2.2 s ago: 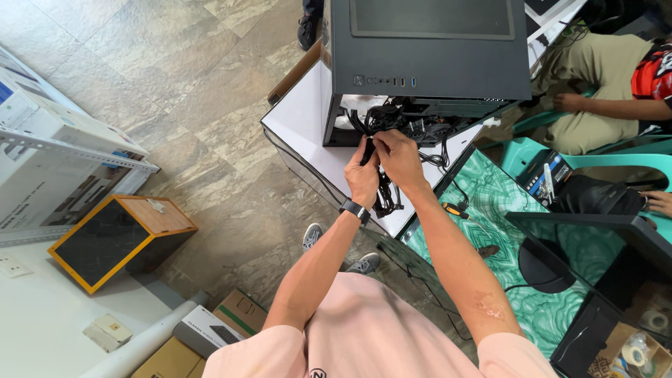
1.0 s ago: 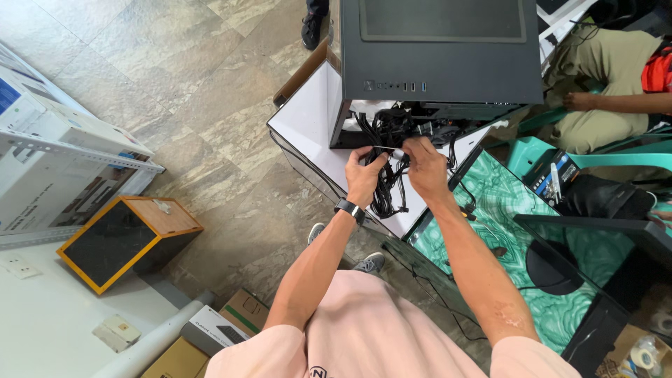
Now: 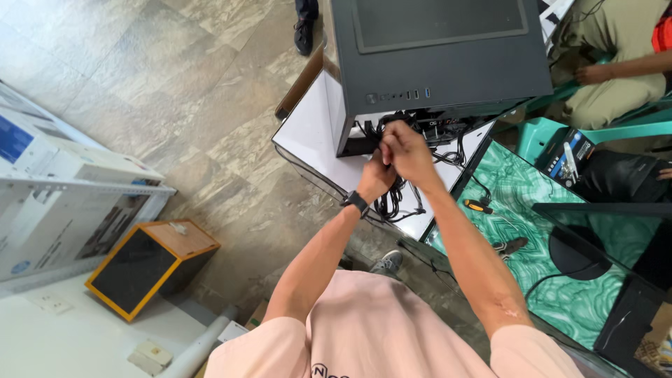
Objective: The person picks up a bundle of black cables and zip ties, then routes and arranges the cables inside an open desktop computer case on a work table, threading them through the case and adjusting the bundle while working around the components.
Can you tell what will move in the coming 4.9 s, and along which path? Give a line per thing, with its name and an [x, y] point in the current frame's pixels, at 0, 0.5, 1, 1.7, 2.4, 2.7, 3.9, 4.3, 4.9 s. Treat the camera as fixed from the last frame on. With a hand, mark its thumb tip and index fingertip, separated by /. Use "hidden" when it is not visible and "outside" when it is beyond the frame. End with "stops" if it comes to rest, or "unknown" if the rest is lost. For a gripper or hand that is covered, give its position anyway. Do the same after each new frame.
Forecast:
black cable bundle: [386, 189] [387, 187] [377, 181] [375, 175] [369, 182] [372, 183] [376, 189] stops
white zip tie: [385, 155] [376, 157] [357, 149] [337, 137] [337, 138] [340, 139] [354, 147] stops
black cable with connectors and hub: [449, 158] [449, 158] [449, 158] [449, 158] [449, 158] [437, 197] [409, 174] [409, 179] [412, 173]
left hand: [400, 154]/[390, 147] [365, 161]/[374, 154] [353, 166]/[368, 165] [377, 155]/[376, 167] [378, 160]/[380, 161] [382, 161]/[385, 163] [389, 176]/[389, 179] [388, 177]/[391, 177] [390, 171]/[389, 175]
right hand: [384, 136]/[383, 140] [459, 168]/[454, 169] [436, 197]/[432, 197] [490, 210]/[490, 205] [456, 210]/[460, 201] [415, 208]/[411, 195] [406, 164]/[404, 169] [407, 183]/[404, 180] [431, 163]/[430, 168]

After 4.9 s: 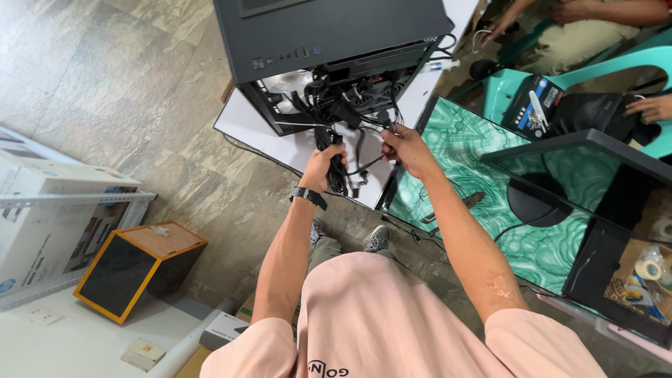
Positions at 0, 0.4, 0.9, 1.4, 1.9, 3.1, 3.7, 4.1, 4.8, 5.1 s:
black cable bundle: [332, 162] [328, 163] [328, 164] [329, 161] [336, 156] [345, 160] [347, 163] stops
white zip tie: [300, 124] [297, 125] [291, 126] [293, 121] [301, 118] [319, 119] [313, 110] [316, 109] stops
white zip tie: hidden hidden hidden hidden [361, 130] [346, 141] [341, 143] [337, 144] [332, 147] [334, 149]
left hand: [342, 144]/[342, 148] [341, 146]/[335, 152] [337, 149]/[335, 147] [332, 145]/[335, 148] [319, 139]/[339, 139] [323, 146]/[341, 145] [326, 148]/[325, 138] [330, 150]/[326, 139] [338, 152]/[331, 138] [347, 156]/[329, 137]
right hand: [381, 129]/[381, 135] [437, 149]/[436, 148] [446, 157]/[445, 152] [410, 148]/[407, 142] [364, 141]/[361, 139] [345, 143]/[341, 141] [334, 144]/[333, 139] [335, 143]/[334, 140] [332, 148]/[330, 145] [349, 148]/[345, 145]

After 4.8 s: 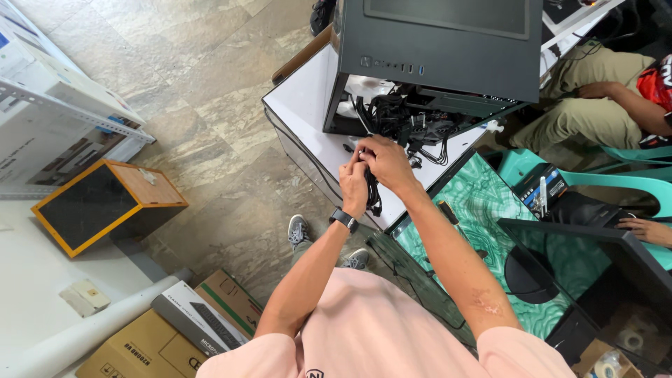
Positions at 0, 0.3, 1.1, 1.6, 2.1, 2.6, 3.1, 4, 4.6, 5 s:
white zip tie: [360, 116] [361, 116] [366, 120] [364, 120] [366, 143] [354, 137] [351, 129] [356, 135] stops
white zip tie: [363, 153] [364, 156] [363, 162] [364, 167] [366, 172] [358, 167] stops
left hand: [362, 161]/[359, 145] [370, 167]/[359, 144] [372, 177]/[375, 161] [375, 179]/[376, 167] [379, 190]/[374, 182] [360, 189]/[364, 185] [353, 187]/[352, 184] [371, 214]/[374, 209] [387, 197]/[394, 182] [388, 188]/[389, 172]
right hand: [363, 154]/[362, 151] [378, 160]/[376, 156] [374, 157]/[374, 161] [365, 156]/[366, 158] [408, 170]/[405, 167] [470, 227]/[469, 223] [451, 210]/[449, 206] [447, 211]/[447, 210] [452, 207]/[453, 204] [467, 204]/[469, 204]

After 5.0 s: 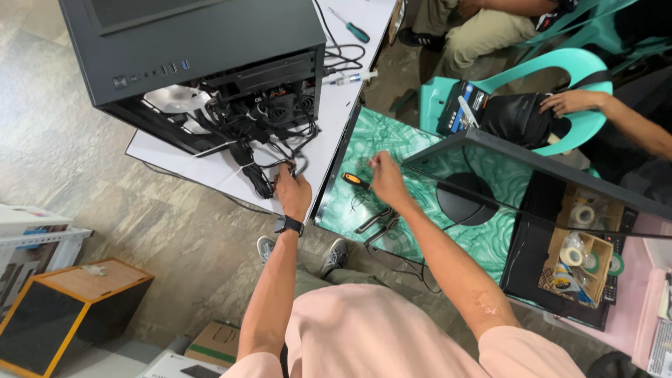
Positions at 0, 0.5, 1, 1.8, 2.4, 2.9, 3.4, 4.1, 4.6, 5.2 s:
white zip tie: [239, 170] [239, 170] [239, 170] [239, 170] [239, 170] [239, 170] [267, 190] [268, 174] [266, 188] [266, 184]
white zip tie: [373, 158] [361, 164] hidden hidden hidden hidden hidden hidden hidden [342, 189]
black cable with connectors and hub: [289, 155] [276, 165] [277, 173] [293, 177] [284, 172] [288, 161] stops
left hand: [299, 176]/[292, 162] [282, 181]/[287, 180] [278, 196]/[276, 188] [290, 171]/[306, 169] [305, 176]/[301, 182] [263, 188]/[264, 192] [261, 171]/[246, 138] [272, 151]/[269, 139] [272, 161]/[273, 152] [274, 196]/[270, 190]
right hand: [372, 158]/[373, 157] [355, 160]/[360, 162] [316, 179]/[315, 185] [332, 188]/[323, 191] [318, 202]/[322, 207] [321, 194]/[318, 201] [273, 208]/[275, 200] [281, 182]/[281, 185] [295, 172]/[283, 176] [338, 195]/[335, 196]

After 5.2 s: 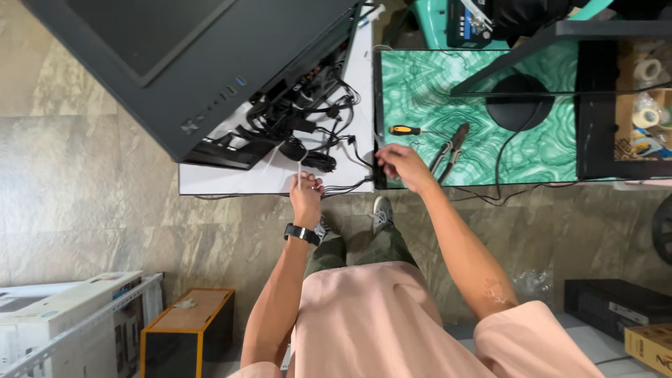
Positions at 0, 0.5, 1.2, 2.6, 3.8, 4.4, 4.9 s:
white zip tie: [275, 152] [275, 152] [275, 152] [275, 152] [261, 160] hidden hidden
white zip tie: [300, 168] [281, 165] [274, 160] [266, 168] hidden hidden hidden
black and gray cutting pliers: [450, 151] [441, 150] [392, 165] [313, 176] [304, 168] [403, 130] [440, 133]
left hand: [311, 177]/[305, 173] [352, 169]/[351, 164] [283, 164]/[273, 167] [272, 161]/[273, 162] [268, 143]/[266, 148] [359, 141]/[351, 142] [378, 131]/[371, 128]
right hand: [376, 151]/[372, 152] [415, 149]/[458, 129] [380, 161]/[377, 166] [318, 180]/[320, 182] [301, 169]/[313, 175] [390, 139]/[395, 130] [420, 141]/[433, 132]

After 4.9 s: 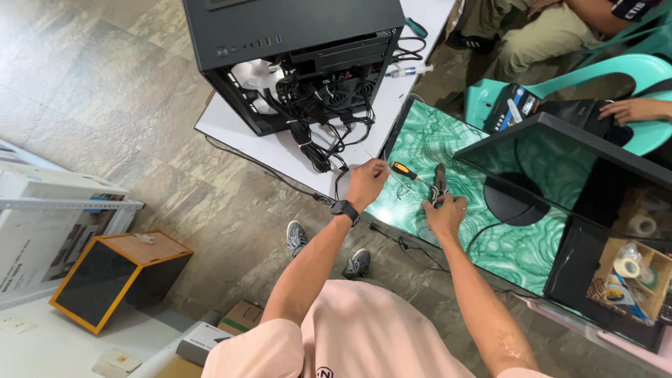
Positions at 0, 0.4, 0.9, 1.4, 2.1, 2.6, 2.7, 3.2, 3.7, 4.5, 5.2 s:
black cable bundle: [310, 148] [310, 148] [310, 148] [321, 151] [337, 141] [336, 147] [340, 143] [360, 101] [357, 88] stops
black cable with connectors and hub: [339, 136] [339, 136] [350, 136] [348, 132] [356, 128] [354, 123] [357, 125] [359, 129] [357, 124] [359, 136] [359, 130]
left hand: [390, 170]/[385, 165] [326, 141]/[325, 137] [316, 131]/[313, 126] [342, 149]/[334, 140] [335, 129]/[341, 131] [340, 146]/[342, 144] [347, 144]/[344, 140] [350, 121]/[346, 114] [342, 106]/[339, 107] [344, 127]/[333, 120] [342, 109]/[336, 112]
right hand: [423, 198]/[438, 196] [398, 149]/[405, 146] [372, 99]/[368, 106] [359, 94]/[359, 94] [377, 109]/[380, 93] [361, 126]/[358, 123] [374, 128]/[367, 128] [381, 122]/[378, 125] [375, 104]/[371, 111] [398, 98]/[401, 107] [377, 88]/[388, 69]

